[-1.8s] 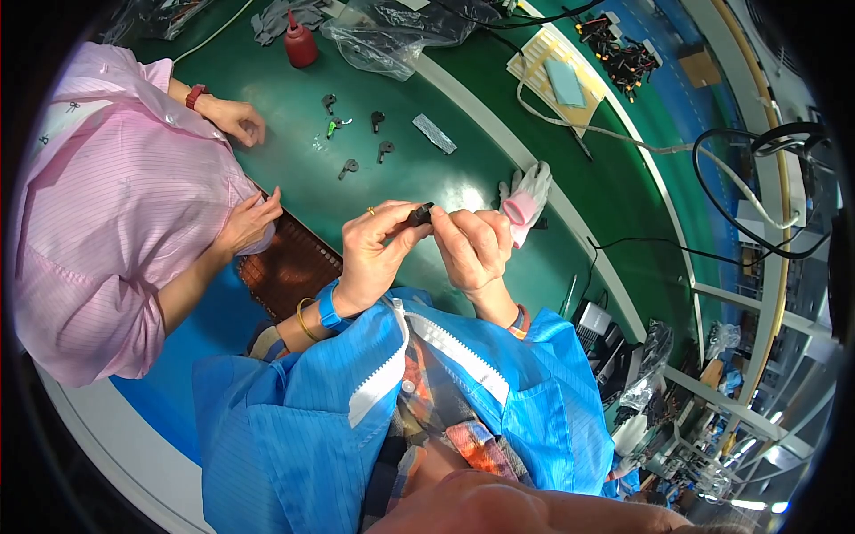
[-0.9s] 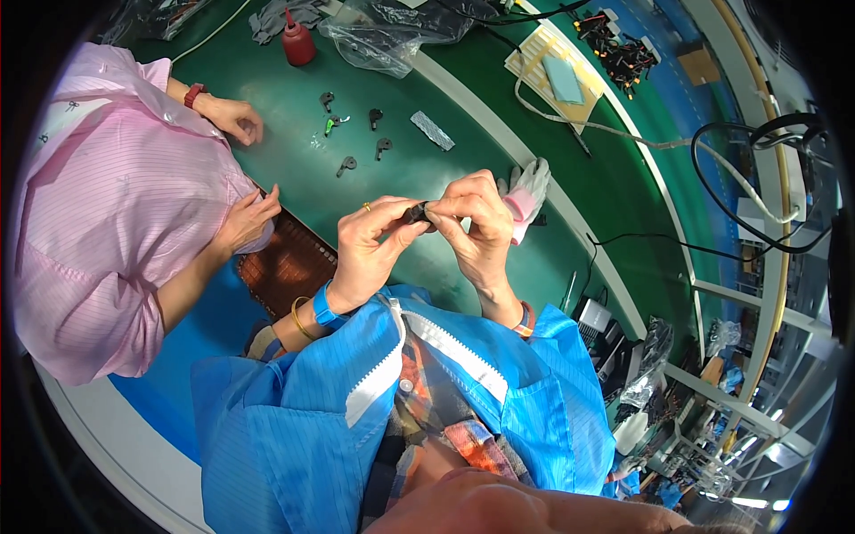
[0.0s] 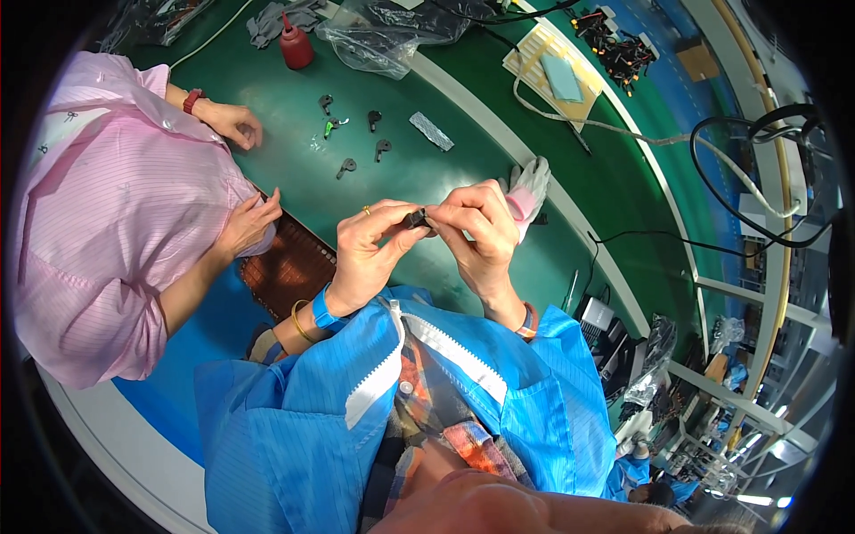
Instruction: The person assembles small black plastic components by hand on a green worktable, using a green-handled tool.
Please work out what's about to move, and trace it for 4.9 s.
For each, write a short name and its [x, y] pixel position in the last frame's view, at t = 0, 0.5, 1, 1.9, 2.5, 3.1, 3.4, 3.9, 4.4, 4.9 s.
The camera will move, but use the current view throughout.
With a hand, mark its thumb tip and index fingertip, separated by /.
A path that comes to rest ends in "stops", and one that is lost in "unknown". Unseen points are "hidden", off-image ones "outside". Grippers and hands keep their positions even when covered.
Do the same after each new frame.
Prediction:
small black plastic component: [415, 218] [414, 216] [409, 213] [403, 220] [406, 211] [408, 210] [413, 215] [423, 218] [427, 220] [432, 224]
right hand: [426, 220]/[427, 212] [425, 219]/[425, 207] [422, 216]/[419, 203] [417, 217]/[415, 209] [422, 203]/[411, 205] [423, 210]/[424, 205] [425, 215]/[429, 208] [434, 213]/[437, 210] [439, 216]/[442, 216] [440, 220]/[448, 221]

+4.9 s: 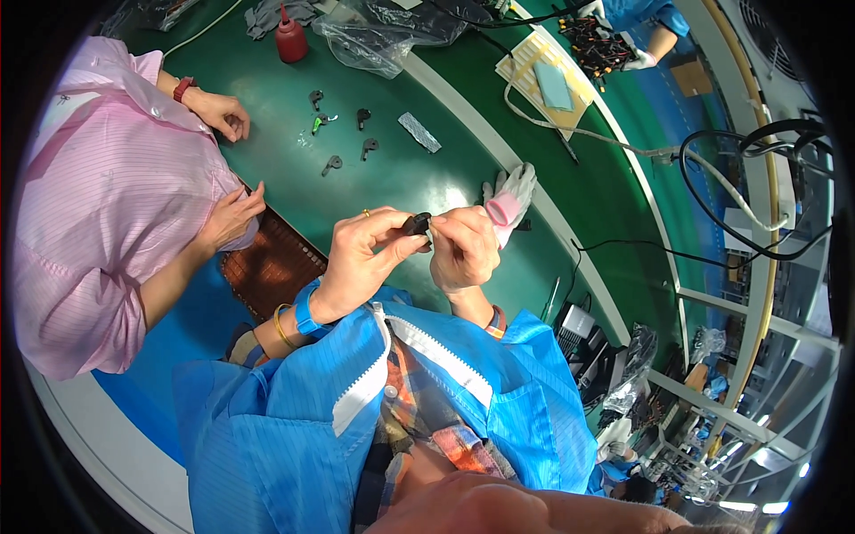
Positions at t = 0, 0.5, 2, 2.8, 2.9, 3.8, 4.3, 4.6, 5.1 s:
small black plastic component: [417, 224] [418, 226] [411, 235] [405, 230] [400, 228] [394, 230] [385, 228] stops
left hand: [419, 244]/[418, 229] [419, 246]/[421, 230] [408, 252]/[414, 234] [405, 249]/[411, 231] [402, 245]/[407, 226] [393, 239]/[402, 218] [385, 248]/[387, 235] stops
right hand: [426, 221]/[433, 222] [426, 221]/[434, 223] [423, 238]/[422, 226] [412, 236]/[413, 222] [410, 235]/[409, 219] [413, 227]/[408, 220] [401, 218]/[397, 225] [402, 210]/[393, 223] [402, 231]/[399, 225]

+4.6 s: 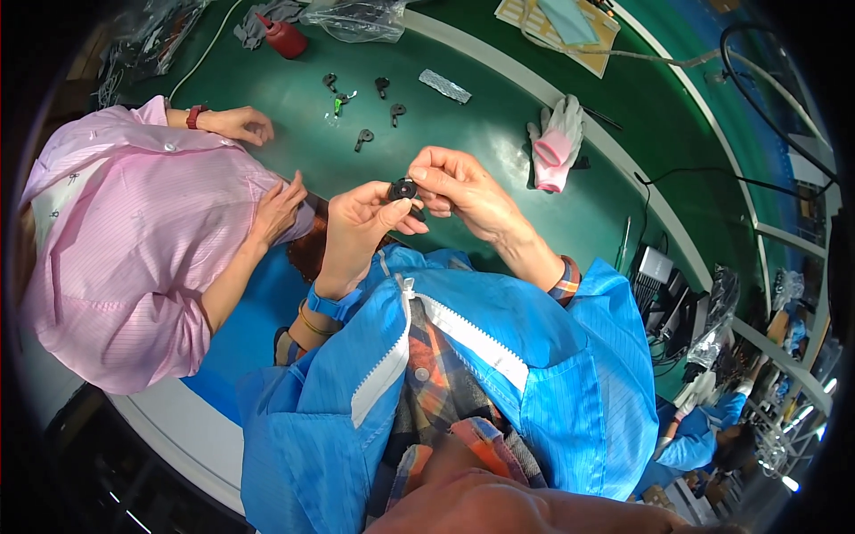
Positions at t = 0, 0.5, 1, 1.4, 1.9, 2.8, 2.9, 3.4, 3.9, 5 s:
small black plastic component: [403, 190] [405, 192] [413, 192] [413, 171] [412, 166] [412, 182] [414, 183] [418, 184] [418, 182] [418, 194]
left hand: [408, 207]/[410, 199] [412, 211]/[413, 199] [422, 214]/[421, 197] [428, 195]/[426, 175] [424, 187]/[422, 171] [422, 206]/[420, 180] [424, 206]/[422, 180] [429, 204]/[426, 180] [430, 202]/[429, 179] [429, 214]/[429, 191]
right hand: [417, 170]/[413, 185] [424, 191]/[419, 186] [439, 192]/[432, 184] [438, 173]/[435, 164] [440, 168]/[437, 159] [436, 189]/[432, 173] [436, 192]/[433, 173] [444, 187]/[435, 173] [443, 188]/[436, 170] [446, 196]/[447, 188]

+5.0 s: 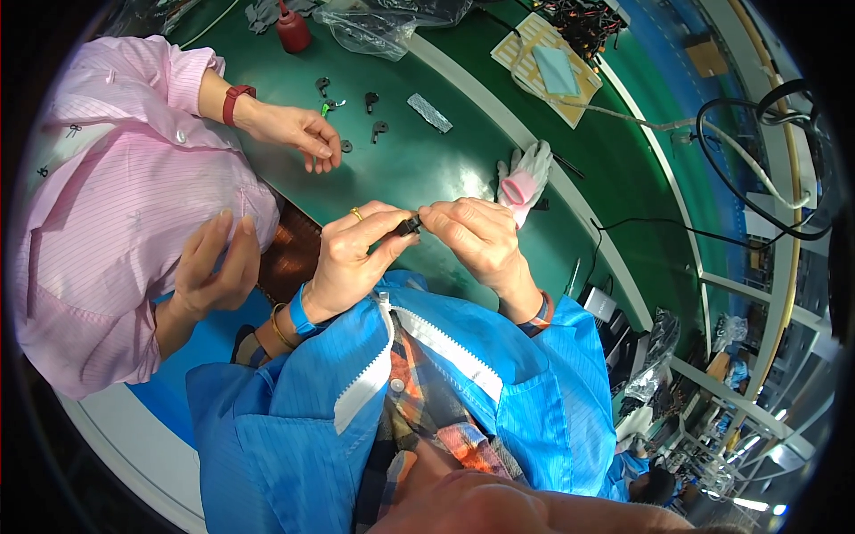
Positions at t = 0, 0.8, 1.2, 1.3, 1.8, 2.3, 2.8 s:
small black plastic component: [407, 226] [401, 209] [401, 200] [401, 198] [395, 195] [357, 162] [210, 122]
left hand: [408, 243]/[413, 222] [404, 223]/[408, 207] [401, 212]/[408, 196] [401, 208]/[407, 193] [383, 218]/[414, 219] [353, 184]/[385, 186] [330, 202]/[344, 190]
right hand: [428, 229]/[431, 223] [411, 223]/[410, 207] [438, 191]/[430, 184] [445, 184]/[431, 185] [459, 173]/[434, 176] [469, 172]/[454, 169] [537, 205]/[531, 206]

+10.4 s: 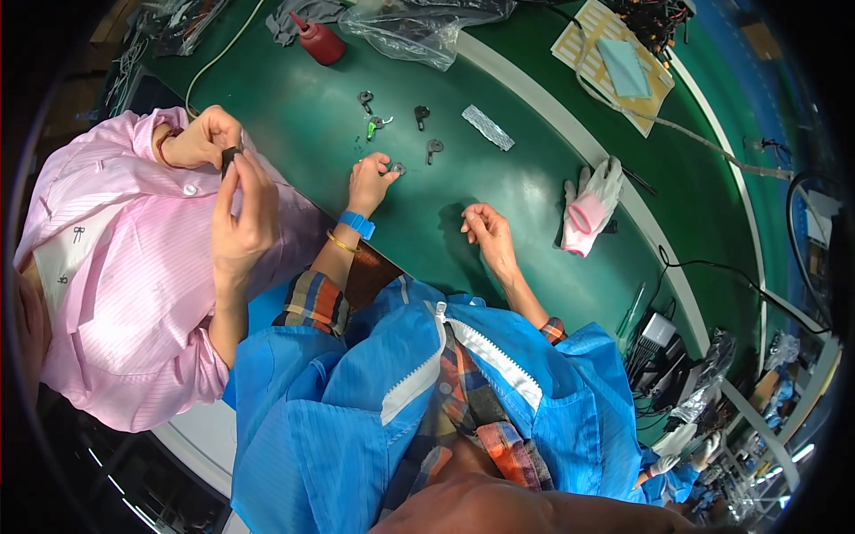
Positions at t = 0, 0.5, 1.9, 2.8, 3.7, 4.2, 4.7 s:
small black plastic component: [397, 170] [393, 169] [424, 256] [390, 221] [350, 151] [368, 157] [368, 193]
black and green component with white tab: [374, 124] [374, 124] [374, 124] [374, 124] [374, 131] [369, 145] [370, 175]
left hand: [391, 176]/[386, 165] [392, 183]/[388, 172] [426, 267]/[425, 251] [393, 229]/[391, 217] [352, 156]/[350, 150] [372, 167]/[370, 158] [375, 205]/[372, 190]
right hand: [469, 216]/[463, 219] [461, 219]/[456, 217] [434, 261]/[434, 251] [425, 195]/[425, 190] [383, 135]/[380, 122] [378, 151]/[371, 137] [414, 177]/[409, 156]

